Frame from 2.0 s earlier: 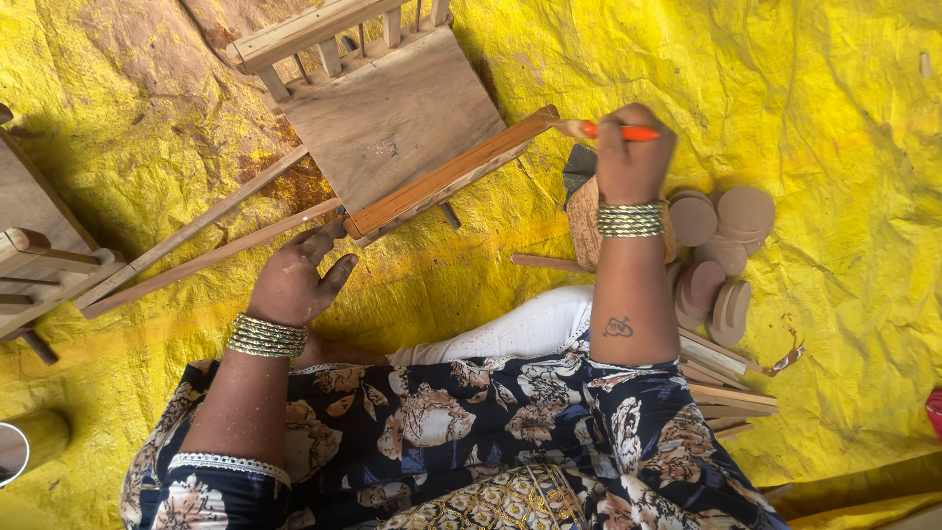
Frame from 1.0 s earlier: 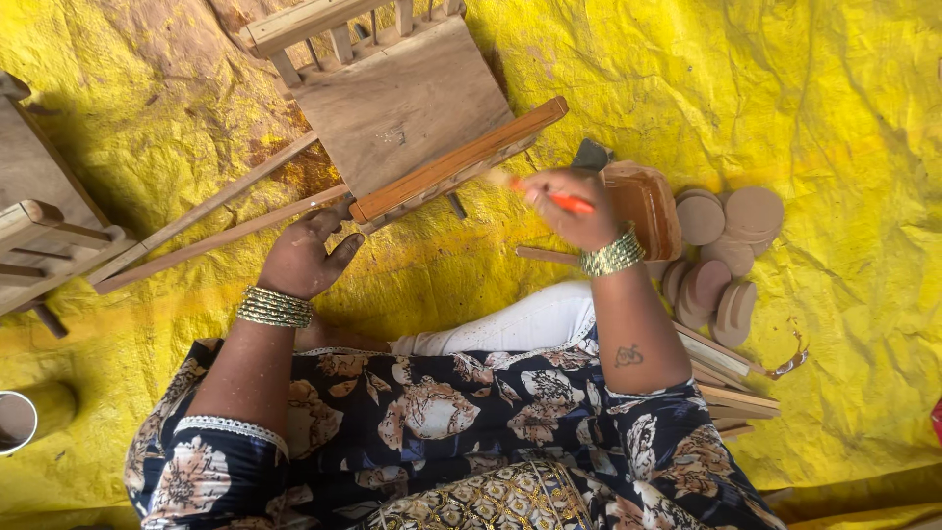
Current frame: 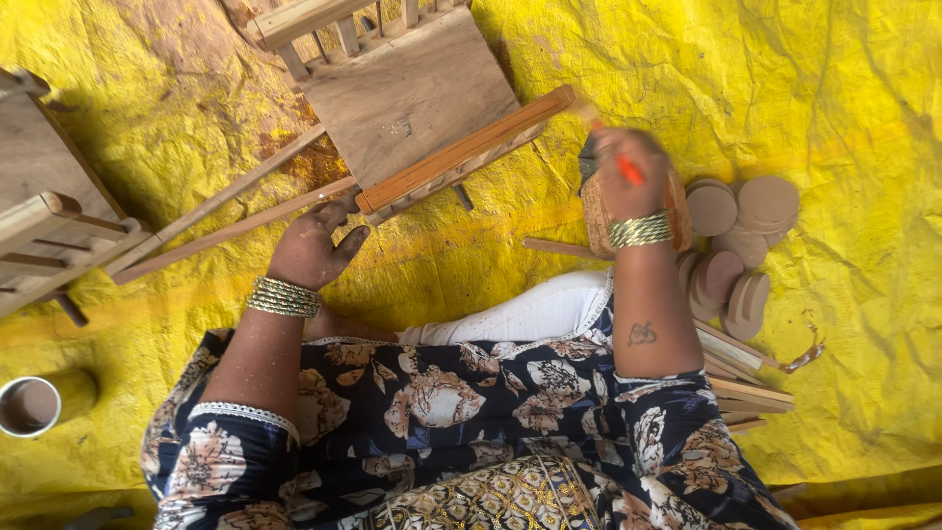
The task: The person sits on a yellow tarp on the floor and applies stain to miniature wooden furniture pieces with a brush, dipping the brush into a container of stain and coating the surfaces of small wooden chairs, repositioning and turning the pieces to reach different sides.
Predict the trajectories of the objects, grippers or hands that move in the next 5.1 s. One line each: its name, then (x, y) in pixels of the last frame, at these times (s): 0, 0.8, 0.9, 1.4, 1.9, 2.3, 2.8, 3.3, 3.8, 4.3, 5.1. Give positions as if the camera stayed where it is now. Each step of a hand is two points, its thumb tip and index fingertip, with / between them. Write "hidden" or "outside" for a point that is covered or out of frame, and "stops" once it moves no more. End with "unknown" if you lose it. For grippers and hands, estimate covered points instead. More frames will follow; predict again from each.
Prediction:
paintbrush with orange handle: (609, 144) (635, 133) (614, 141) (632, 131) (618, 142) (547, 180) (567, 161) (519, 178) (447, 242) (531, 177) (481, 216)
right hand: (602, 137)/(598, 137) (632, 129)/(627, 125) (617, 137)/(609, 135) (631, 131)/(622, 129) (620, 134)/(614, 131) (549, 176)/(542, 177) (564, 161)/(562, 157) (519, 186)/(514, 181) (454, 255)/(451, 248) (531, 187)/(531, 179) (481, 232)/(474, 215)

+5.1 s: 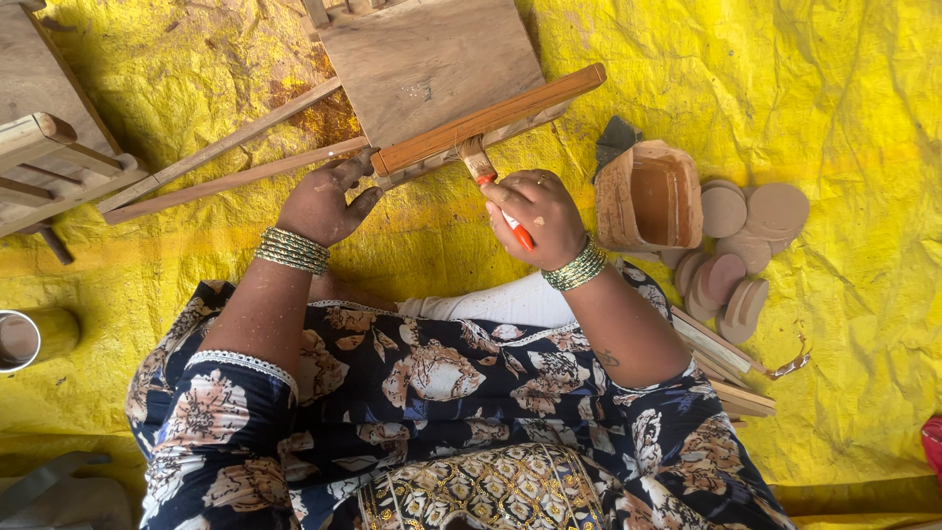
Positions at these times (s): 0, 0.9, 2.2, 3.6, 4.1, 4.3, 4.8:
paintbrush with orange handle: (495, 191) (491, 182) (522, 190) (562, 151) (573, 143) (501, 181) (518, 178)
right hand: (492, 208)/(488, 189) (489, 193)/(486, 182) (524, 195)/(520, 193) (559, 159)/(556, 150) (573, 144)/(570, 140) (501, 194)/(499, 187) (512, 184)/(517, 185)

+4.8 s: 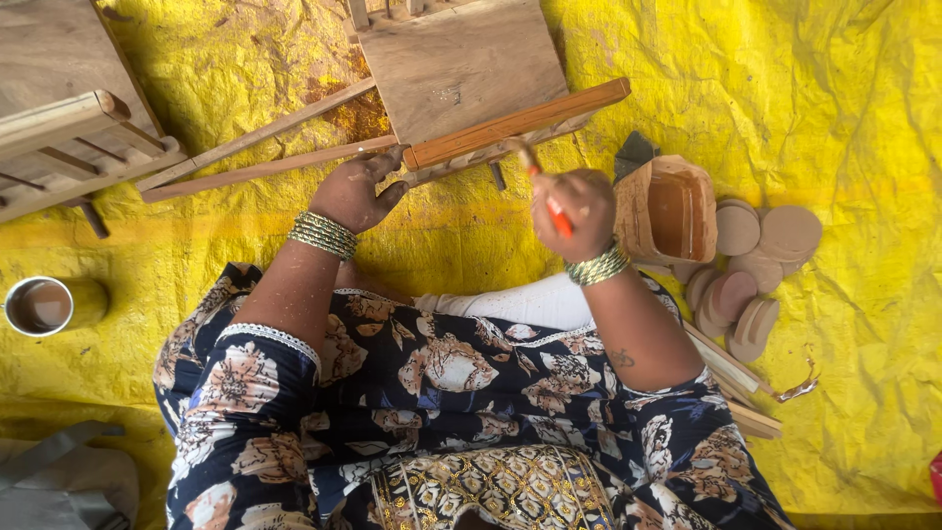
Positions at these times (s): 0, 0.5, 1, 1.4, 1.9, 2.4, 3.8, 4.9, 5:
paintbrush with orange handle: (540, 184) (496, 219) (595, 146) (505, 195) (595, 149) (537, 183) (645, 139) (617, 137) (606, 143)
right hand: (533, 189)/(538, 190) (490, 228)/(487, 220) (595, 153)/(591, 149) (502, 207)/(503, 199) (591, 148)/(588, 139) (531, 187)/(530, 177) (661, 134)/(650, 133) (611, 141)/(611, 129) (592, 151)/(595, 138)

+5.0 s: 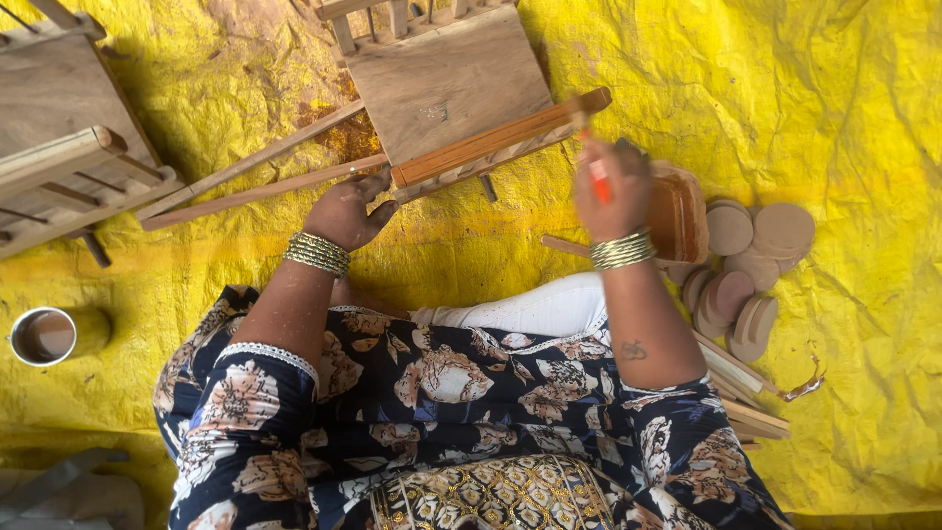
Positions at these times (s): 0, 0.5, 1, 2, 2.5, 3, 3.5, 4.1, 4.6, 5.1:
paintbrush with orange handle: (592, 152) (461, 211) (552, 176) (673, 208) (684, 203) (690, 208) (696, 200) (697, 197) (701, 198) (693, 196)
left hand: (393, 207)/(388, 176) (402, 231)/(394, 186) (387, 213)/(369, 170) (367, 228)/(352, 188) (370, 229)/(355, 189) (378, 230)/(363, 190) (365, 194)/(333, 166) (361, 176)/(305, 118) (361, 191)/(305, 120) (361, 194)/(300, 134)
right hand: (579, 160)/(581, 148) (465, 235)/(458, 217) (551, 191)/(550, 179) (681, 191)/(676, 202) (701, 185)/(684, 193) (701, 185)/(688, 193) (705, 177)/(693, 187) stops

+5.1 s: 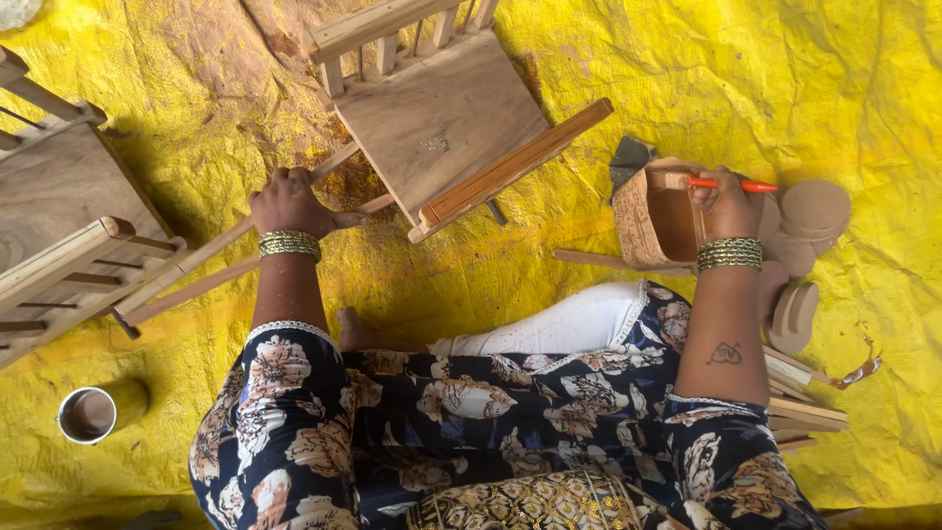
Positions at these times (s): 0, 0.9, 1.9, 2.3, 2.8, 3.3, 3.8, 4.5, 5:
paintbrush with orange handle: (711, 183) (710, 181) (698, 186) (607, 238) (622, 226) (657, 215) (666, 203) (698, 163) (706, 157)
miniature wooden cart with railings and long shafts: (445, 124) (464, 131) (482, 140) stops
left hand: (367, 228)/(301, 178) (379, 236)/(304, 181) (345, 193)/(334, 193) (349, 198)/(337, 195) (349, 199)/(337, 198) stops
right hand: (720, 166)/(708, 172) (721, 163)/(707, 170) (735, 170)/(724, 176) (632, 233)/(612, 238) (631, 207)/(620, 225) (671, 196)/(655, 214) (679, 185)/(667, 202) (714, 149)/(705, 160) (716, 146)/(707, 156)

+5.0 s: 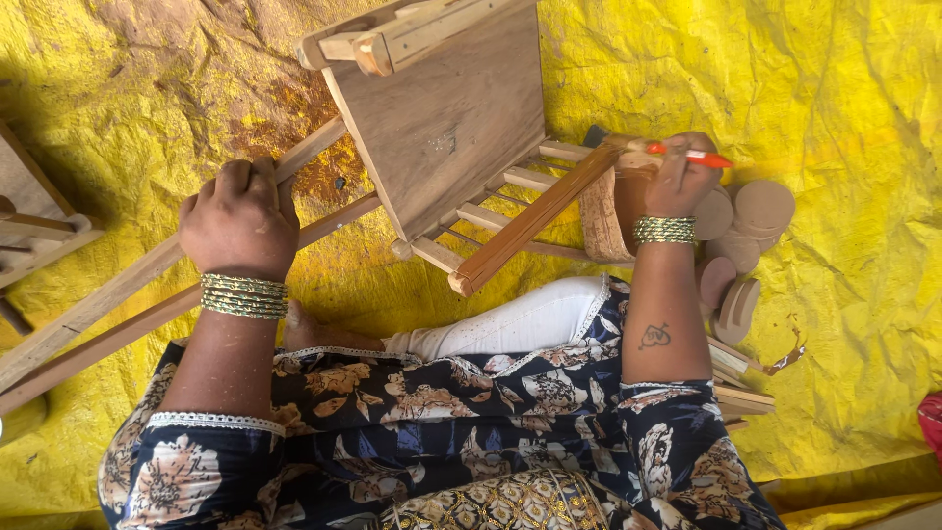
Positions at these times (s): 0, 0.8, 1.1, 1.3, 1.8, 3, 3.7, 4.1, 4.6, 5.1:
paintbrush with orange handle: (667, 150) (642, 152) (635, 138) (623, 140) (589, 157) (408, 252) (403, 254) (393, 255) (421, 243) (412, 251)
miniature wooden cart with railings and long shafts: (442, 121) (422, 115) (407, 106) (404, 104) (414, 95) (394, 102) (395, 112) (395, 103) (390, 120) (398, 101)
left hand: (284, 173)/(268, 176) (266, 161)/(252, 162) (263, 159)/(249, 158) (265, 161)/(252, 160) (275, 144)/(267, 145) (240, 151)/(227, 135) (262, 167)/(245, 147) (310, 171)/(292, 144) (338, 184)/(321, 157) (319, 191)/(303, 166)
right hand: (678, 139)/(668, 149) (660, 137)/(645, 146) (648, 143)/(641, 133) (640, 141)/(633, 131) (596, 162)/(591, 147) (414, 280)/(396, 255) (403, 284)/(391, 258) (395, 274)/(383, 247) (417, 265)/(410, 240) (413, 276)/(408, 256)

